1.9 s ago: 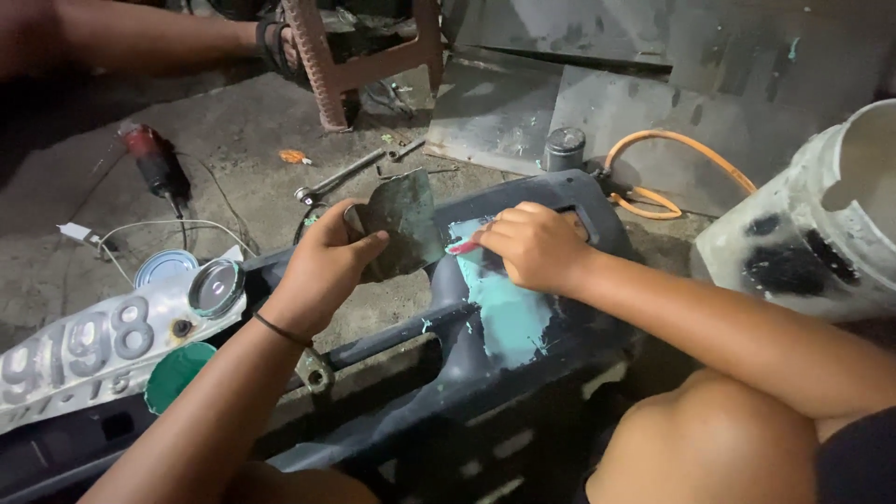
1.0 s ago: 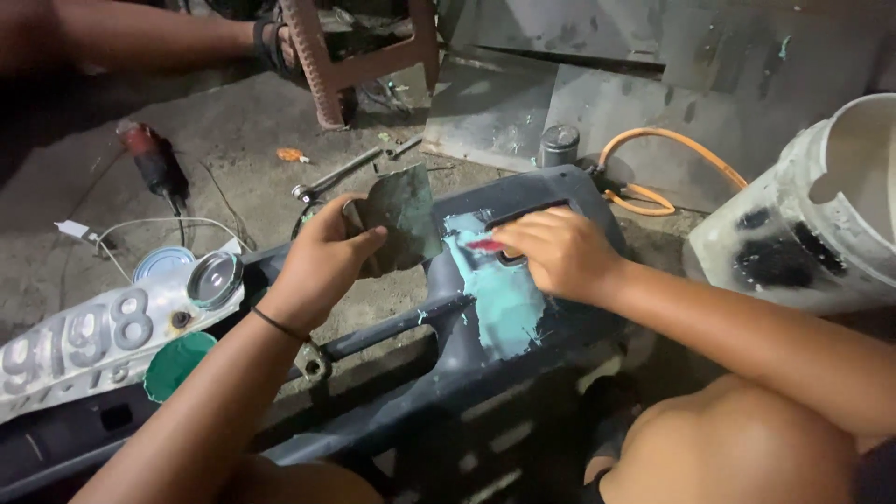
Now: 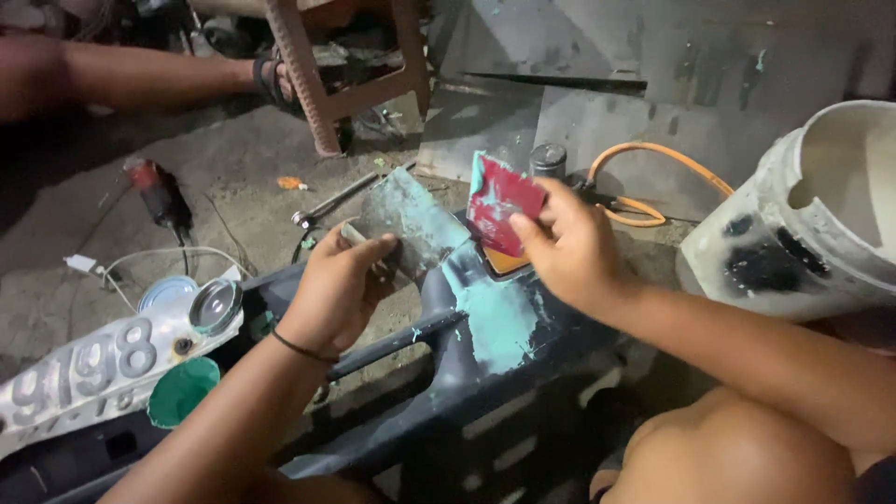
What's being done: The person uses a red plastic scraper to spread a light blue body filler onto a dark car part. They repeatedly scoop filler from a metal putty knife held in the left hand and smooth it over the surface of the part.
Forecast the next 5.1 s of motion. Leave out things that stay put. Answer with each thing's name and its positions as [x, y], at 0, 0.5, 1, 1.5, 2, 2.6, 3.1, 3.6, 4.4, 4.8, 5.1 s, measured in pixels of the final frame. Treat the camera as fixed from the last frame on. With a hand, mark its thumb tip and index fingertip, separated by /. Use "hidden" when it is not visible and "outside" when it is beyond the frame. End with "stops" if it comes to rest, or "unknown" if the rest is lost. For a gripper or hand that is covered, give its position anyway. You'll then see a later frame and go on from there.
red plastic scraper: [504, 204] [484, 230] [465, 243] [442, 274] [510, 248] [506, 209] [475, 235] [476, 226] [474, 227] [496, 222] [488, 220]
metal putty knife: [406, 224] [402, 221] [376, 220] [367, 230] [383, 232] [405, 203] [399, 200] [424, 252] [414, 232] [391, 210] [418, 242]
left hand: [394, 238]/[390, 220] [388, 237]/[387, 229] [363, 232]/[361, 209] [353, 240]/[349, 219] [372, 242]/[369, 221] [393, 220]/[385, 199] [391, 219]/[376, 189] [413, 259]/[414, 241] [395, 241]/[390, 221] [373, 227]/[367, 202] [402, 252]/[403, 231]
right hand: [515, 223]/[517, 192] [488, 249]/[478, 226] [487, 242]/[463, 243] [453, 266]/[456, 271] [520, 254]/[515, 224] [506, 231]/[524, 200] [506, 254]/[477, 236] [508, 231]/[481, 223] [506, 239]/[483, 224] [521, 230]/[504, 215] [524, 219]/[494, 216]

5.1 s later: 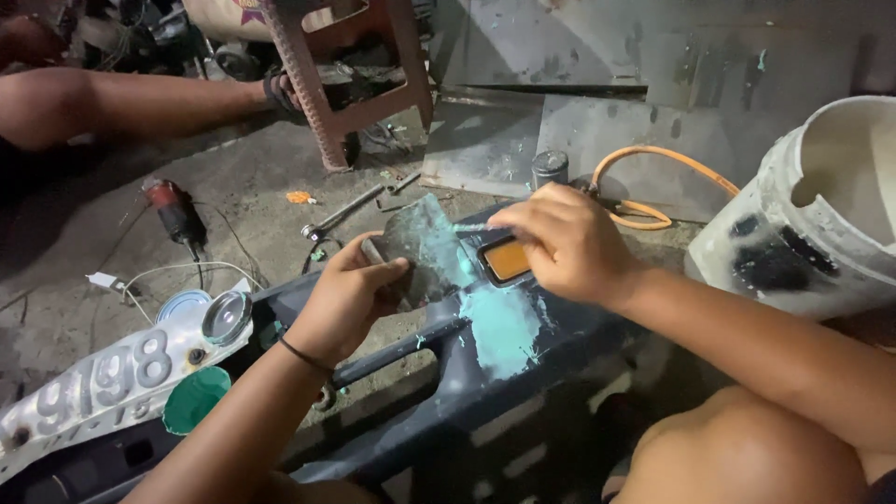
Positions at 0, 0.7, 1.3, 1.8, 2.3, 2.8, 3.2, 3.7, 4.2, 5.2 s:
red plastic scraper: [486, 227] [477, 239] [479, 218] [492, 238] [496, 230] [470, 271] [471, 228] [493, 202] [476, 281] [462, 280]
metal putty knife: [420, 251] [414, 236] [414, 249] [388, 234] [396, 225] [403, 245] [401, 237] [392, 238] [380, 230] [397, 237]
left hand: [404, 261]/[405, 240] [398, 249]/[388, 225] [403, 255]/[400, 236] [375, 245]/[369, 225] [382, 237]/[372, 216] [385, 255]/[382, 238] [389, 246]/[379, 227] [375, 247]/[365, 227] [362, 238]/[355, 224] [382, 249]/[373, 228]
right hand: [521, 226]/[492, 223] [505, 249]/[481, 242] [523, 220]/[500, 216] [513, 232]/[493, 226] [525, 241]/[503, 227] [499, 257]/[478, 268] [503, 242]/[479, 231] [528, 212]/[506, 199] [519, 264]/[480, 279] [498, 270]/[470, 279]

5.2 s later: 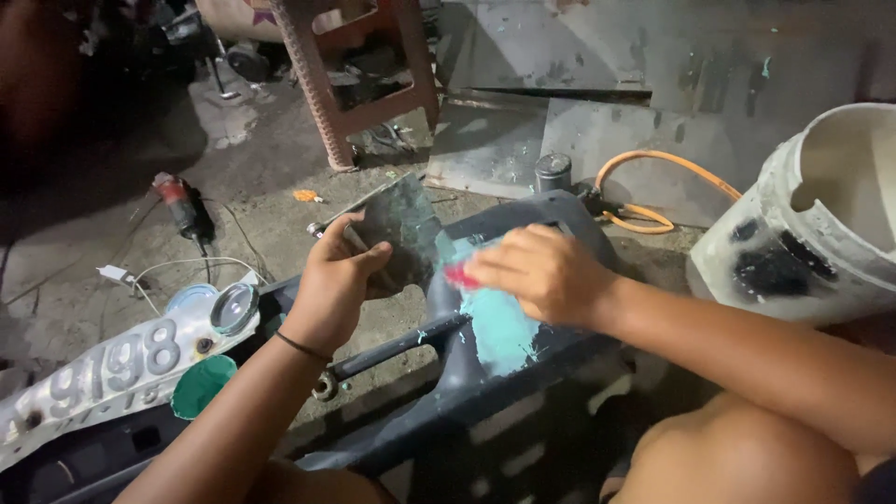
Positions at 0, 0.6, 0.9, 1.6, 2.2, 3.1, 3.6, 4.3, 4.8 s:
red plastic scraper: [462, 276] [478, 232] [481, 203] [479, 242] [478, 233] [495, 227] [463, 278] [474, 255] [462, 261]
metal putty knife: [400, 234] [402, 222] [398, 224] [414, 227] [417, 236] [405, 231] [406, 250] [399, 229] [417, 252]
left hand: [385, 245]/[377, 224] [385, 236]/[376, 216] [386, 233]/[374, 217] [402, 240]/[387, 221] [405, 245]/[394, 226] [385, 239]/[383, 225] [396, 254]/[391, 236] [382, 245]/[377, 227] [405, 256]/[403, 239]
right hand: [498, 267]/[470, 275] [502, 248]/[486, 242] [521, 213]/[495, 201] [502, 259]/[478, 249] [512, 245]/[481, 240] [533, 239]/[505, 232] [502, 265]/[471, 273] [502, 263]/[488, 256] [498, 253]/[472, 257]

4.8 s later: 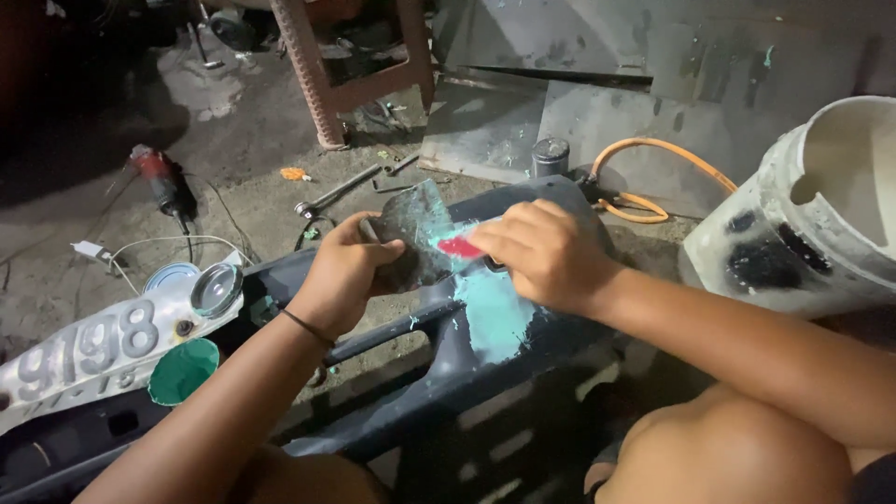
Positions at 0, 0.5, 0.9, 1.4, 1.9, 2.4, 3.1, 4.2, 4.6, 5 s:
red plastic scraper: [461, 246] [467, 233] [486, 222] [469, 238] [476, 228] [501, 177] [475, 261] [471, 269] [485, 251] [463, 233]
metal putty knife: [413, 235] [417, 234] [404, 208] [419, 233] [424, 227] [421, 226] [427, 248] [377, 213] [395, 219] [413, 251]
left hand: [401, 239]/[398, 221] [403, 240]/[396, 218] [386, 222]/[378, 203] [408, 236]/[404, 220] [411, 236]/[403, 216] [405, 233]/[399, 212] [416, 254]/[408, 224] [356, 222]/[345, 196] [382, 229]/[375, 209] [398, 256]/[399, 236]
right hand: [499, 239]/[472, 242] [495, 243]/[473, 233] [515, 236]/[498, 230] [495, 237]/[470, 238] [503, 242]/[480, 234] [533, 189]/[511, 177] [503, 253]/[484, 255] [491, 278]/[481, 272] [515, 248]/[498, 253] [492, 223]/[472, 228]

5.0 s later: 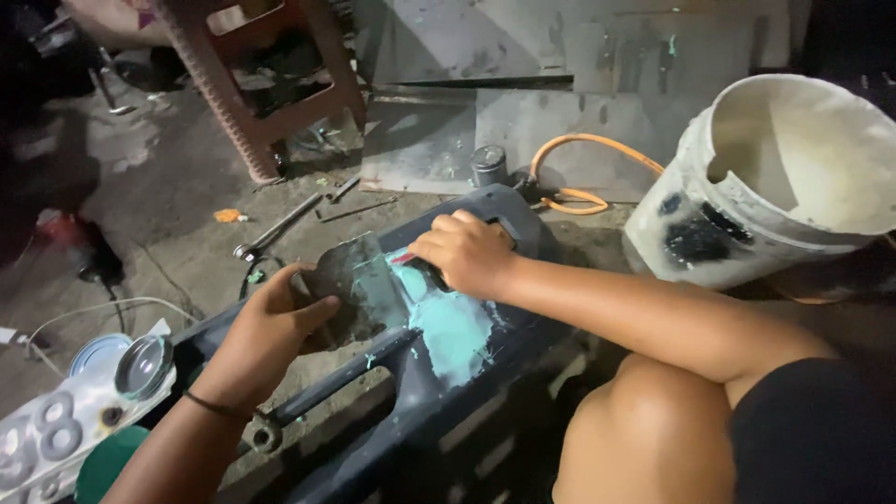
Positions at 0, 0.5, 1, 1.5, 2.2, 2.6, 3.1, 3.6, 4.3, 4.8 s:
red plastic scraper: [406, 259] [415, 286] [416, 274] [440, 314] [423, 293] [420, 267] [432, 310] [397, 257] [404, 263] [411, 272]
metal putty knife: [353, 290] [347, 288] [339, 291] [325, 287] [326, 290] [318, 297] [321, 289] [327, 285] stops
left hand: [337, 298]/[336, 275] [327, 300]/[328, 280] [319, 303]/[315, 281] [311, 298]/[309, 272] [314, 298]/[303, 266] [305, 306]/[296, 275] [316, 295]/[306, 268] [317, 292]/[313, 267] [317, 292]/[309, 265] [326, 293]/[314, 266]
right hand: [432, 245]/[414, 252] [439, 270]/[423, 280] [460, 270]/[423, 269] [470, 298]/[449, 303] [447, 285]/[437, 294] [454, 258]/[433, 263] [463, 308]/[446, 313] [425, 243]/[409, 255] [438, 259]/[416, 263] [447, 265]/[421, 268]

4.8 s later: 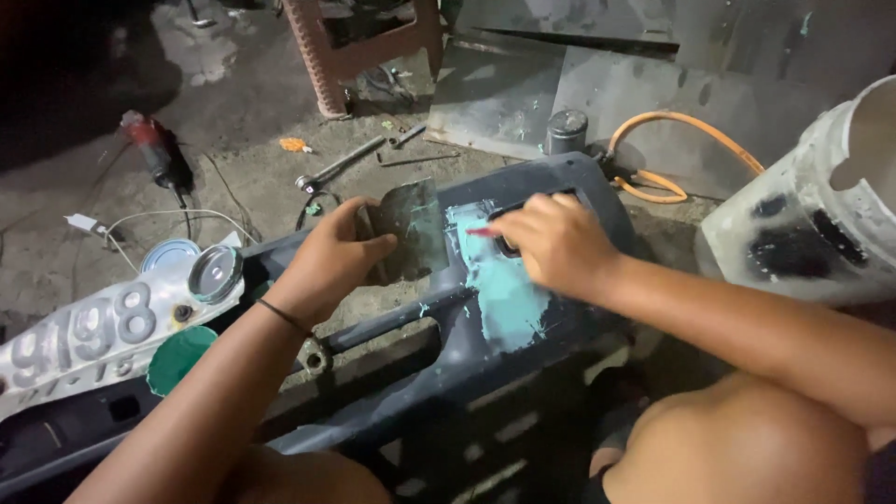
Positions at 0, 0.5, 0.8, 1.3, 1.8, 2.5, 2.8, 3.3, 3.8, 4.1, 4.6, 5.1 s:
red plastic scraper: [483, 232] [483, 275] [527, 210] [496, 205] [493, 220] [462, 224] [466, 275] [474, 214] [484, 235] [479, 238] [474, 210] [480, 232]
metal putty knife: [403, 231] [399, 232] [407, 211] [414, 197] [401, 199] [381, 221] [382, 221] [386, 221] [383, 222] [385, 222] stops
left hand: [401, 238]/[389, 208] [392, 234]/[385, 205] [394, 223]/[389, 196] [394, 215]/[382, 192] [385, 212]/[380, 185] [375, 227]/[368, 199] [374, 227]/[364, 199] [377, 229]/[371, 199] [375, 230]/[367, 202] [373, 228]/[370, 201] [376, 227]/[375, 199] [382, 227]/[377, 195]
right hand: [523, 232]/[494, 230] [518, 267]/[498, 273] [546, 227]/[537, 202] [505, 223]/[493, 195] [538, 219]/[512, 213] [503, 209]/[480, 222] [480, 261]/[476, 273] [515, 211]/[483, 211] [522, 229]/[487, 229] [507, 253]/[479, 243] [498, 211]/[482, 209] [515, 234]/[487, 233]

